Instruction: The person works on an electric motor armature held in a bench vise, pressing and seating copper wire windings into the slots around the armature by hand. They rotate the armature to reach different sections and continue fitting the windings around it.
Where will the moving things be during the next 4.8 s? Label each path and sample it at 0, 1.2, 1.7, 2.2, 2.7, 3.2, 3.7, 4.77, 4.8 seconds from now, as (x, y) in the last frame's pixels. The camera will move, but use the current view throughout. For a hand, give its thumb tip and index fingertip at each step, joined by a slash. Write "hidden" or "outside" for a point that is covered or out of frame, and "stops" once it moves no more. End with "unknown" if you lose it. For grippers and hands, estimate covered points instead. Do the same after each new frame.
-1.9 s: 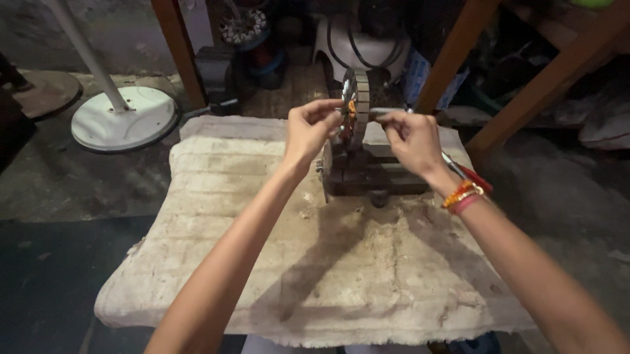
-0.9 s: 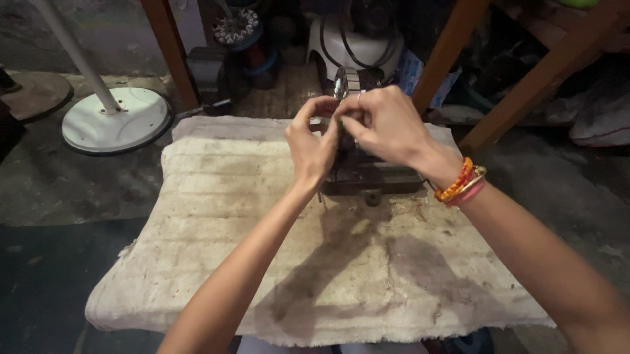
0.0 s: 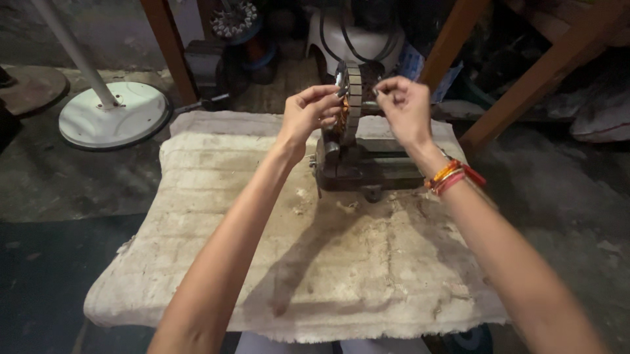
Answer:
left hand: (334, 96)/(339, 88) (325, 162)/(315, 128) (311, 146)/(300, 115) (348, 107)/(337, 68) (346, 106)/(338, 72) (345, 105)/(336, 73) (327, 96)/(337, 79) (340, 103)/(334, 76) (343, 105)/(333, 75)
right hand: (378, 97)/(375, 95) (369, 102)/(367, 97) (375, 95)/(366, 86) (371, 107)/(363, 103) (368, 102)/(368, 118) (371, 97)/(371, 118) (386, 101)/(369, 103) (373, 100)/(362, 110) (370, 102)/(360, 112)

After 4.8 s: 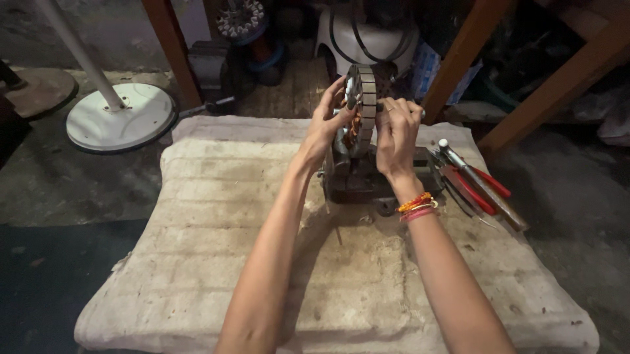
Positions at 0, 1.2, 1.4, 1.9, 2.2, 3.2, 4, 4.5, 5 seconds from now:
left hand: (354, 108)/(343, 76) (353, 113)/(343, 78) (352, 111)/(346, 78) (354, 111)/(346, 78) (355, 110)/(347, 77) (354, 112)/(345, 80) (312, 107)/(315, 88) (369, 137)/(361, 64) (369, 135)/(366, 72)
right hand: (382, 105)/(372, 115) (381, 105)/(389, 126) (381, 105)/(395, 126) (383, 108)/(373, 105) (383, 108)/(373, 106) (383, 112)/(375, 111) (382, 139)/(381, 110) (380, 112)/(377, 103) (381, 126)/(374, 117)

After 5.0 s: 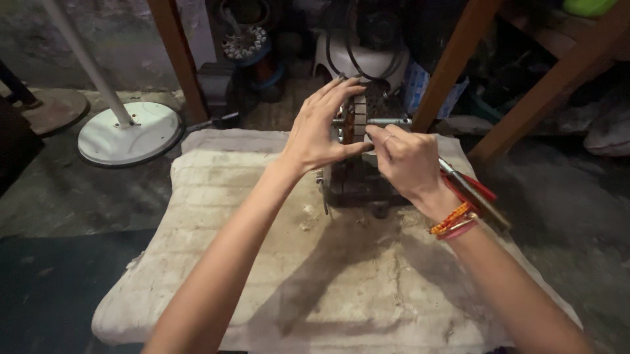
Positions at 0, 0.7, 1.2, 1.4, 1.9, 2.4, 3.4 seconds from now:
left hand: (365, 146)/(360, 88) (349, 121)/(346, 111) (329, 117)/(329, 115) (328, 117)/(329, 114) (334, 119)/(331, 114) (338, 118)/(334, 112) (368, 130)/(364, 123)
right hand: (375, 138)/(369, 129) (385, 131)/(375, 121) (385, 98)/(377, 92) (387, 98)/(375, 92) (392, 115)/(377, 113) (403, 134)/(385, 128) (387, 151)/(372, 140)

